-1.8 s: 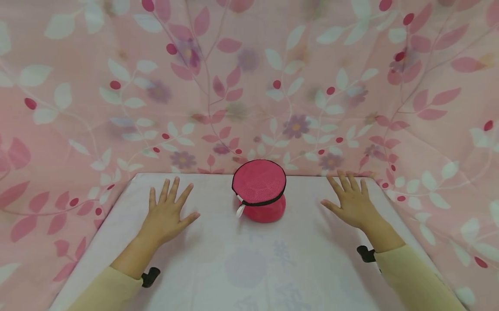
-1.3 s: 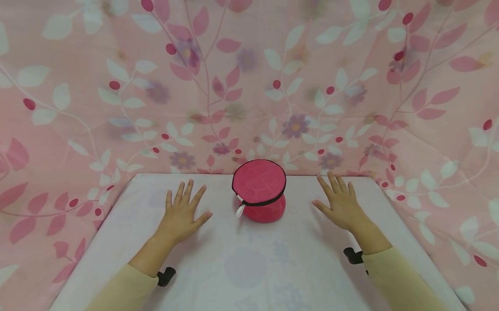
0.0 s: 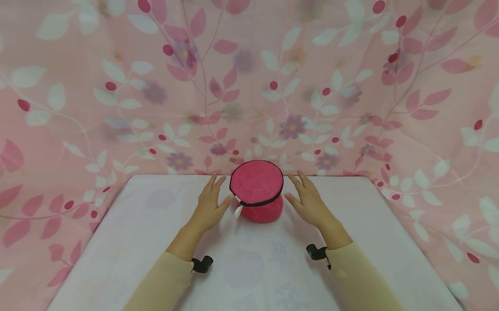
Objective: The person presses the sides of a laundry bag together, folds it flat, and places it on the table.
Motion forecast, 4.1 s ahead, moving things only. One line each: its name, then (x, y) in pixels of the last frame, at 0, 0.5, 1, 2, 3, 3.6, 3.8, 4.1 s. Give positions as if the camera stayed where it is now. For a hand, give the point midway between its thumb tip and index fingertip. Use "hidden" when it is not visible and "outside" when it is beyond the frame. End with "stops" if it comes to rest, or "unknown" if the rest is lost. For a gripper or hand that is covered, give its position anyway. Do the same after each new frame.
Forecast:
left hand: (226, 187) (234, 181) (237, 178) (241, 180) stops
right hand: (285, 185) (278, 181) (275, 178) stops

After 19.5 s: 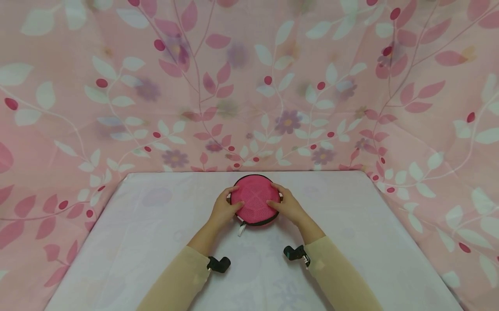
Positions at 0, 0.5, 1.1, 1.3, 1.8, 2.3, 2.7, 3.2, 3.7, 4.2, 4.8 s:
left hand: (240, 196) (241, 195) (248, 198) (250, 200) (253, 202) (254, 205) stops
right hand: (267, 193) (267, 193) (262, 193) (260, 195) (258, 199) (258, 203) unknown

